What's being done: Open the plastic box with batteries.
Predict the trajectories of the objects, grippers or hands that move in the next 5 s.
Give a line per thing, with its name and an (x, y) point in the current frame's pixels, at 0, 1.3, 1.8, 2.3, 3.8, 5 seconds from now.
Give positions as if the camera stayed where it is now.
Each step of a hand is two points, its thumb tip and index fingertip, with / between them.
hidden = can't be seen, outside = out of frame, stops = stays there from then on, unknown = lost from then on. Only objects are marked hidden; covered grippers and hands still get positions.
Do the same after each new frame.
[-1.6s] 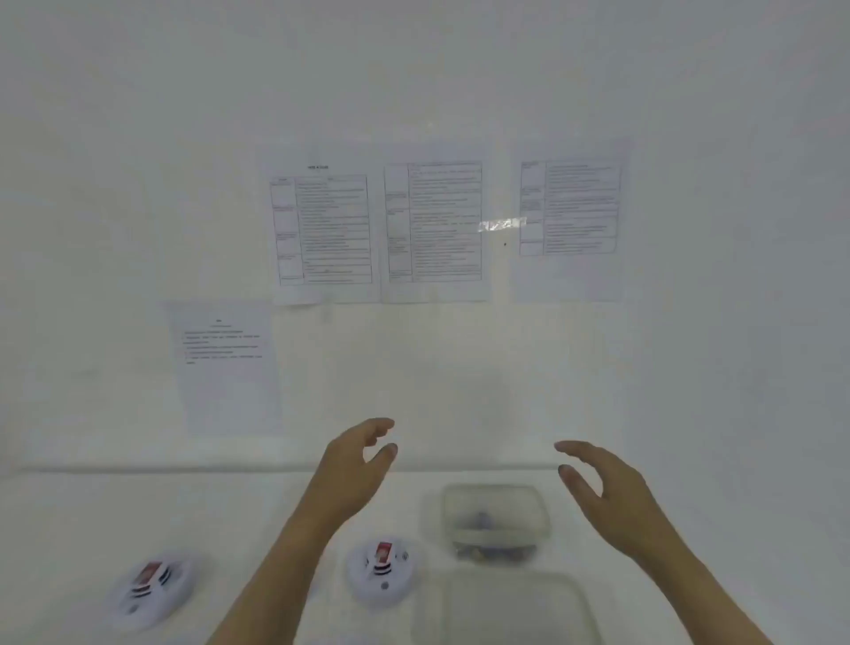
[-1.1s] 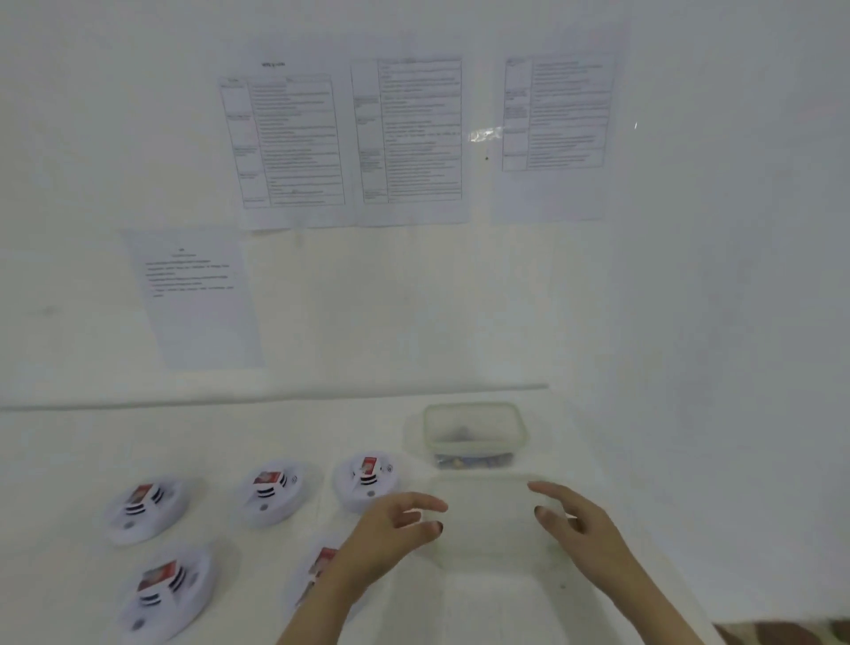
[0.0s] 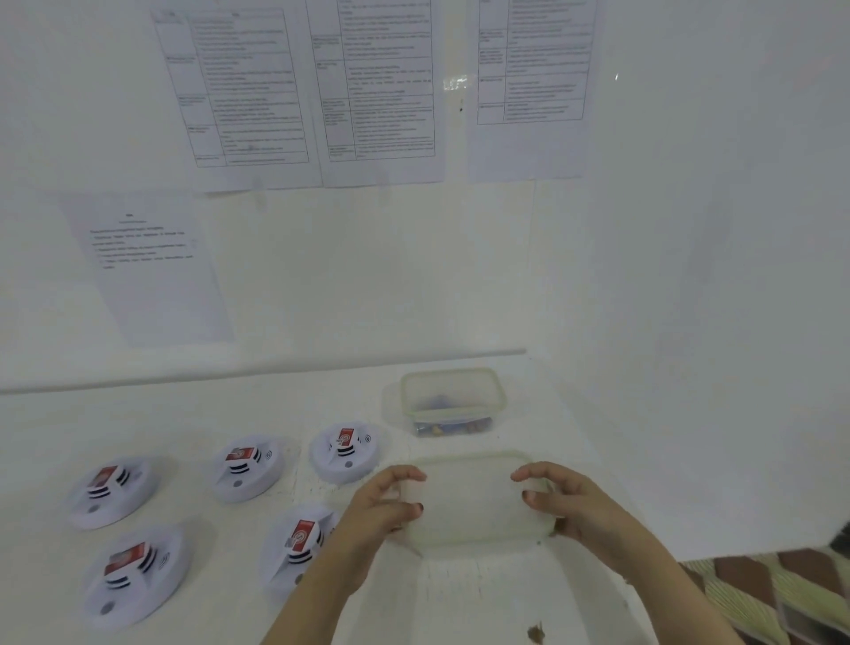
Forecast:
large clear plastic container: (471, 512) (477, 531) (469, 533) (473, 525) hidden (460, 511)
large green-rimmed clear lid: (471, 500) (477, 519) (472, 522) (478, 513) (432, 351) (437, 336)
small clear battery box: (453, 410) (453, 410) (453, 410) (453, 410) (453, 410) (456, 427)
left hand: (424, 521)/(429, 488) (445, 538)/(441, 508) (440, 494)/(446, 466) (423, 513)/(417, 506) (393, 368)/(392, 365) (422, 397)/(428, 384)
right hand: (522, 502)/(510, 482) (501, 507)/(500, 498) (500, 512)/(471, 471) (507, 465)/(507, 437) (473, 353)/(482, 356) (485, 409)/(502, 368)

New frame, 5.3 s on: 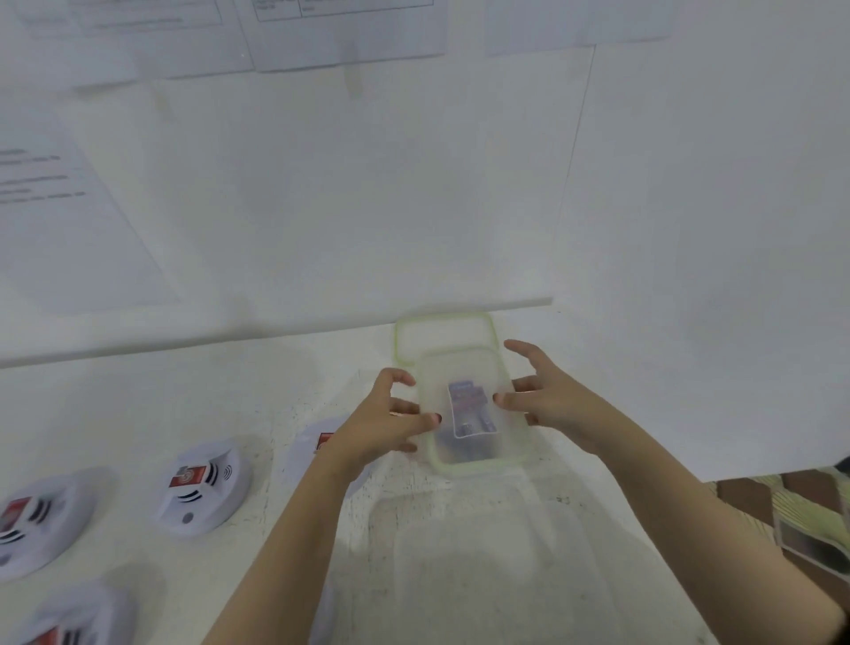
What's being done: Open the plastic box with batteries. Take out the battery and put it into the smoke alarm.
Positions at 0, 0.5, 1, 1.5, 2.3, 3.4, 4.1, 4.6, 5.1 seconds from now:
small clear battery box: (470, 418) (473, 409) (470, 415) (474, 426) (474, 422) (472, 425) (462, 435) stops
small green-rimmed clear lid: (470, 406) (473, 396) (470, 404) (473, 409) (453, 318) (447, 344) stops
white round smoke alarm: (323, 612) (323, 612) (323, 612) (323, 612) (323, 612) (278, 616) (248, 554) (275, 578) (281, 604)
white alarm mounting plate: hidden hidden hidden hidden hidden hidden hidden (242, 601) (253, 627)
left hand: (437, 417)/(422, 383) (437, 410)/(427, 389) (419, 356)/(419, 344) (397, 405)/(410, 382) (381, 305)/(385, 318) outside/(302, 535) (257, 620)/(250, 460) outside/(256, 497) outside/(279, 513)
right hand: (494, 397)/(500, 345) (493, 388)/(482, 382) (505, 407)/(503, 354) (531, 380)/(525, 368) (511, 294)/(509, 318) (514, 460)/(507, 414) (388, 494)/(371, 468) (280, 624)/(293, 527) outside/(275, 561)

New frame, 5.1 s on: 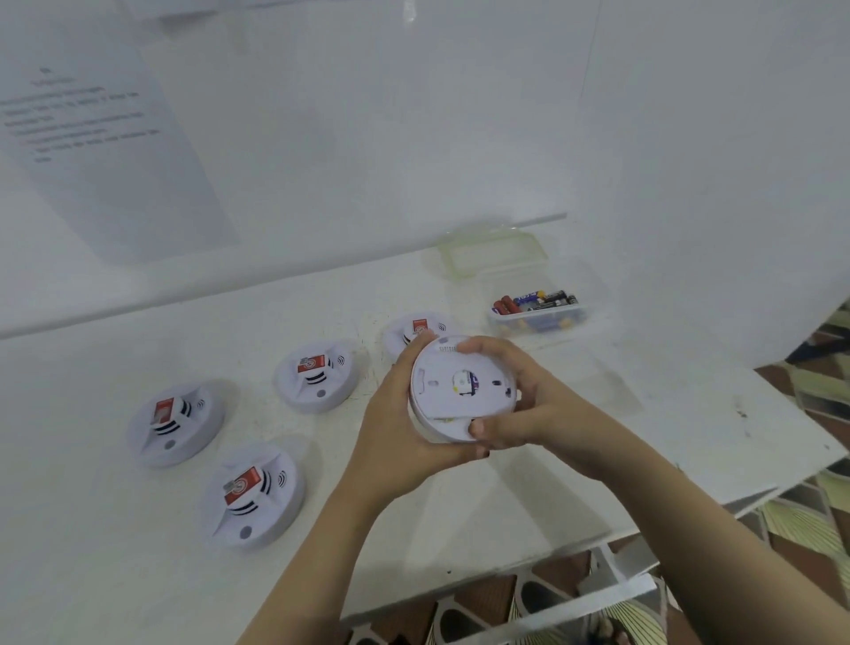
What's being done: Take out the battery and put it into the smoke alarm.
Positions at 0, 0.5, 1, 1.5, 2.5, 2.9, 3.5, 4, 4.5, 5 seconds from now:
white round smoke alarm: (460, 390) (440, 406) (402, 429) (394, 456) (423, 414) (448, 391) (465, 370) (482, 364) (475, 349) (487, 358)
white alarm mounting plate: (464, 382) (442, 398) (403, 424) (405, 426) (471, 446) stops
blue and yellow battery: hidden hidden hidden hidden (452, 403) (452, 403) (452, 403) (512, 360) (502, 340) (514, 350)
left hand: (492, 452)/(438, 335) (470, 467)/(414, 353) (423, 497)/(390, 379) (418, 496)/(370, 399) (457, 466)/(390, 361) (476, 429)/(419, 328) (490, 411)/(435, 315) (502, 406)/(450, 304) (498, 391)/(442, 289) (509, 400)/(456, 302)
right hand: (472, 431)/(455, 354) (454, 448)/(417, 374) (432, 452)/(391, 384) (429, 459)/(411, 399) (460, 403)/(440, 378) (476, 384)/(469, 359) (496, 366)/(493, 340) (510, 346)/(511, 335) (508, 341)/(500, 305) (512, 346)/(509, 334)

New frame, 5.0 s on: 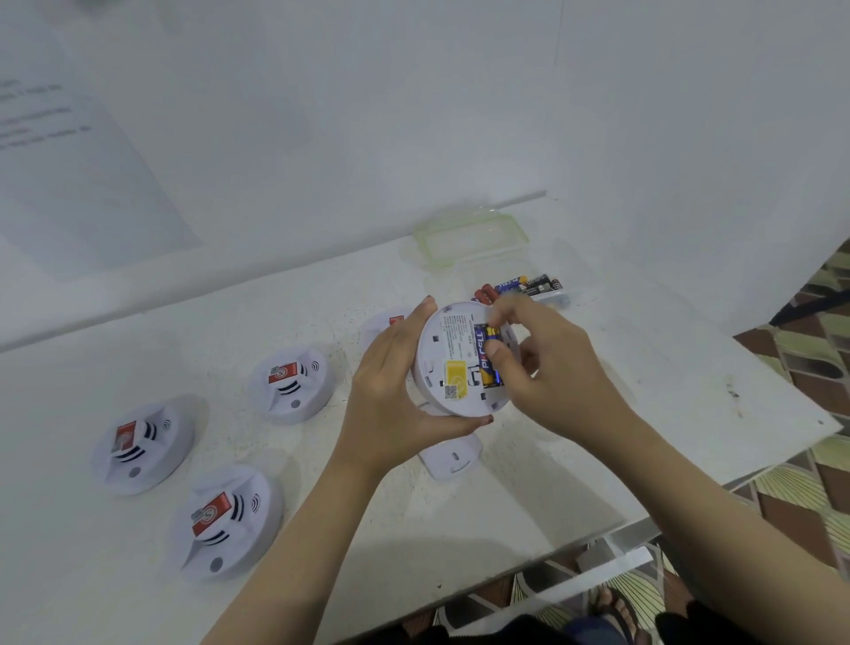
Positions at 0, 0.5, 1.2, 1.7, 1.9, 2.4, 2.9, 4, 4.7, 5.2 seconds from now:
white round smoke alarm: (466, 359) (463, 355) (463, 359) (463, 369) (465, 367) (468, 351) (512, 367) (482, 315) (476, 271) (484, 275)
blue and yellow battery: (494, 348) (493, 346) (487, 344) (486, 355) (490, 349) (563, 368) (583, 394) stops
blue and yellow battery: (482, 355) (482, 355) (482, 355) (482, 355) (482, 355) (482, 355) (536, 367) (588, 385) (575, 410) (575, 410)
left hand: (491, 403)/(429, 301) (492, 403)/(442, 301) (495, 417)/(456, 300) (496, 420)/(464, 307) (500, 416)/(478, 307) (504, 421)/(458, 298) (530, 432)/(525, 308) (524, 382)/(472, 271) (513, 301)/(454, 238) (520, 305)/(463, 239)
right hand: (492, 345)/(488, 332) (490, 340)/(487, 327) (482, 348)/(476, 320) (476, 360)/(475, 332) (478, 357)/(481, 331) (563, 352)/(551, 332) (537, 395)/(520, 338) (587, 379)/(567, 377) (530, 276)/(527, 281) (537, 231)/(527, 226)

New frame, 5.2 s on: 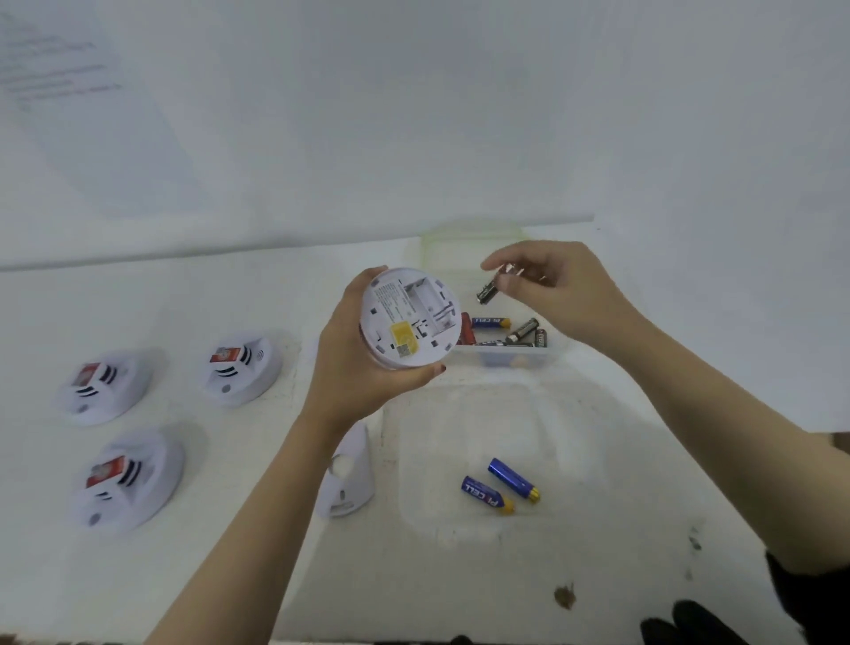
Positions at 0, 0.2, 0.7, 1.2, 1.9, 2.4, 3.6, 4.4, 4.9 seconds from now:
white round smoke alarm: (410, 318) (424, 317) (438, 312) (437, 304) (423, 280) (406, 295) (400, 338) (215, 417) (211, 488)
black and silver battery: (494, 285) (482, 293) (474, 291) (470, 290) (449, 264) stops
black and silver battery: hidden hidden hidden hidden (528, 326) (511, 323) (421, 326) (202, 502) (202, 502)
left hand: (443, 361)/(397, 272) (458, 363)/(416, 275) (467, 357)/(426, 265) (471, 343)/(430, 253) (459, 320)/(390, 232) (442, 330)/(378, 252) (437, 388)/(381, 287) (249, 473)/(188, 358) (223, 557)/(204, 433)
right hand: (497, 279)/(485, 270) (482, 284)/(488, 261) (466, 285)/(459, 268) (466, 282)/(452, 273) (498, 244)/(472, 235) (509, 338)/(485, 339) (432, 350)/(414, 273) (273, 410)/(254, 367) (301, 487)/(320, 437)

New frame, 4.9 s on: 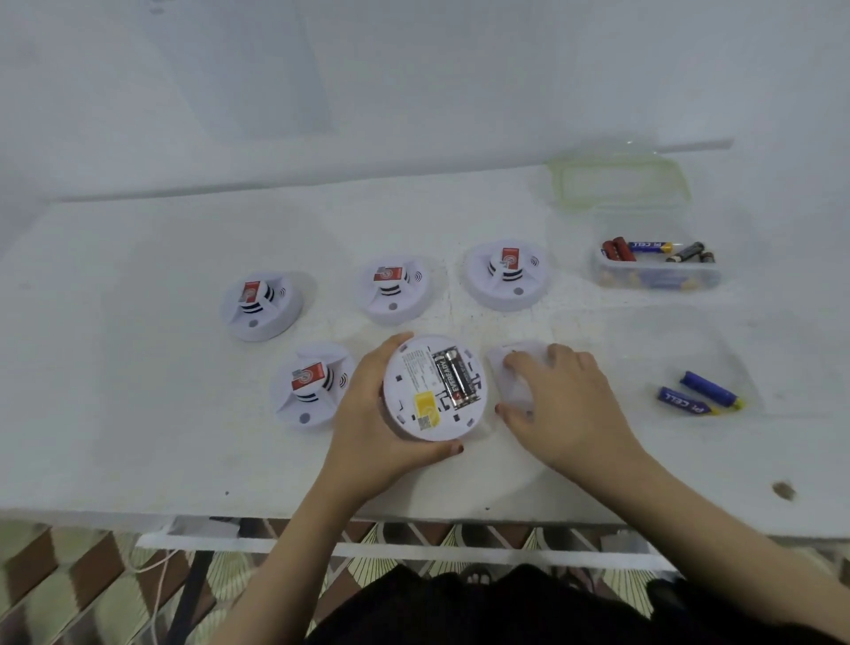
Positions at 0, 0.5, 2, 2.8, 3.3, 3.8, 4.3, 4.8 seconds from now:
white round smoke alarm: (436, 387) (435, 410) (442, 407) (443, 406) (444, 406) (449, 403) (464, 386) (458, 393)
white alarm mounting plate: (515, 372) (516, 369) (452, 407) (452, 401) (453, 400) (463, 398) hidden hidden
left hand: (465, 446)/(414, 338) (450, 475)/(415, 365) (448, 473)/(427, 361) (450, 466)/(436, 349) (452, 461)/(433, 350) (467, 458)/(451, 346) (459, 443)/(437, 358) (452, 458)/(429, 359)
right hand: (502, 393)/(507, 349) (498, 409)/(508, 340) (458, 446)/(437, 372) (443, 439)/(439, 368) (433, 429)/(460, 370) (418, 424)/(457, 337) (505, 369)/(477, 336) (461, 444)/(471, 346)

